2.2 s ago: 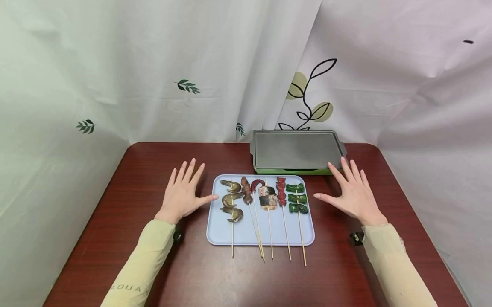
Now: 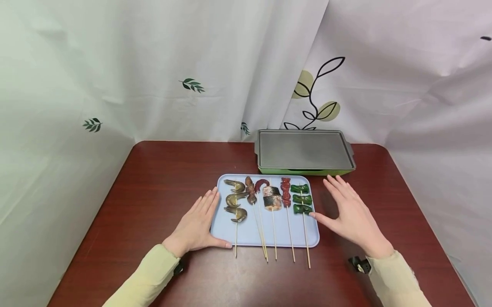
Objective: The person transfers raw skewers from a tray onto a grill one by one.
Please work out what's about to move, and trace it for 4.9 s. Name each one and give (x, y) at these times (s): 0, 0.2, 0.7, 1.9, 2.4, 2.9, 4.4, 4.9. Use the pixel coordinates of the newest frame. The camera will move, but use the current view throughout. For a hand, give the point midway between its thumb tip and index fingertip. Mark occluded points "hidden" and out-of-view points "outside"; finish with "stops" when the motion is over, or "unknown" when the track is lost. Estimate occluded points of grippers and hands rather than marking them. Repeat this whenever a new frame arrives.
green pepper skewer: (302, 204) (302, 204) (302, 204) (305, 201) (334, 158) (338, 146) stops
right hand: (317, 199) (314, 203) (305, 221) (310, 232) (338, 190) (344, 169) (332, 178) (314, 200)

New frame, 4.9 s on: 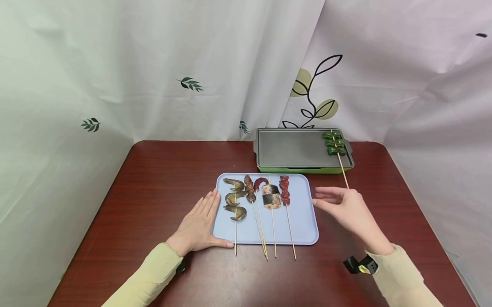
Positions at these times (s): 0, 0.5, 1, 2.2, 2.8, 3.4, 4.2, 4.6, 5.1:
red meat skewer: (286, 197) (286, 197) (286, 197) (286, 197) (286, 197) (287, 196) (301, 179) (321, 155) (337, 132)
right hand: (313, 197) (305, 207) (295, 217) (288, 229) (289, 228) (292, 228) (307, 217) (326, 193) (343, 166)

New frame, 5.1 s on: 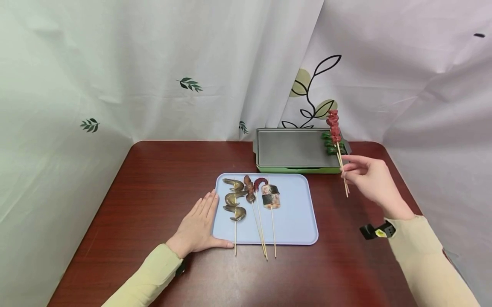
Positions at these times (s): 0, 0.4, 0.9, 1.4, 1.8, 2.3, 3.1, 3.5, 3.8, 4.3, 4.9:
red meat skewer: (336, 132) (327, 139) (322, 146) stops
right hand: (342, 166) (336, 165) (330, 169) (331, 163) (331, 164) (312, 189) (280, 221) (273, 227) (271, 229) (273, 229) (277, 230)

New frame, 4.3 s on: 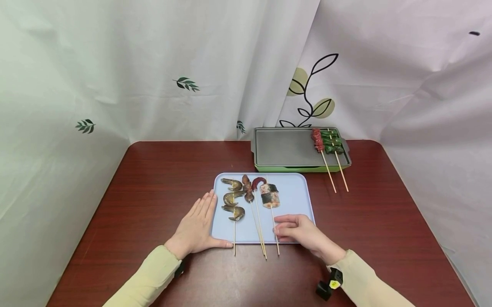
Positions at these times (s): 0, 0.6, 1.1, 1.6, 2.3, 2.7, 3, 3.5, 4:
black-banded fish skewer: (271, 198) (272, 198) (275, 197) (291, 167) (309, 136) (305, 142) stops
right hand: (272, 228) (276, 229) (283, 232) (298, 206) (315, 164) (309, 165) (309, 166) (311, 165) (312, 155)

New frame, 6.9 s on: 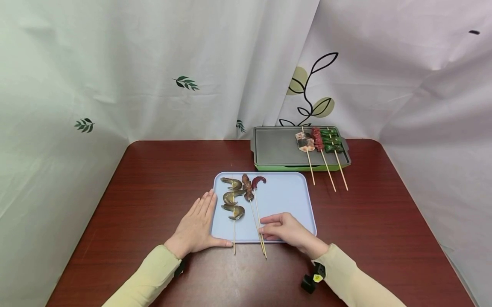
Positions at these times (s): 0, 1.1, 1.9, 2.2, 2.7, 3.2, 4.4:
curled octopus tentacle skewer: (256, 183) (255, 183) (256, 184) (255, 182) (254, 177) (259, 162) (288, 121)
right hand: (257, 229) (257, 230) (263, 233) (265, 232) (267, 232) (271, 221) (291, 170)

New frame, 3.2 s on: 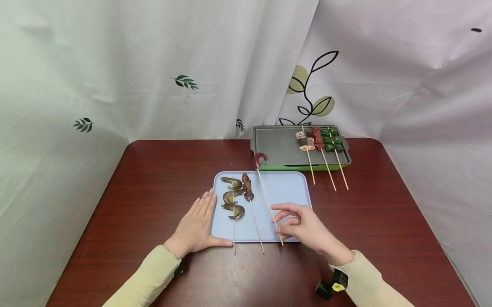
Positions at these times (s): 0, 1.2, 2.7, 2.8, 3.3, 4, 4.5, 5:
curled octopus tentacle skewer: (258, 161) (288, 120) (290, 131) stops
right hand: (271, 221) (291, 169) (295, 158) (296, 157) (296, 160) (291, 173) (282, 188) (276, 197)

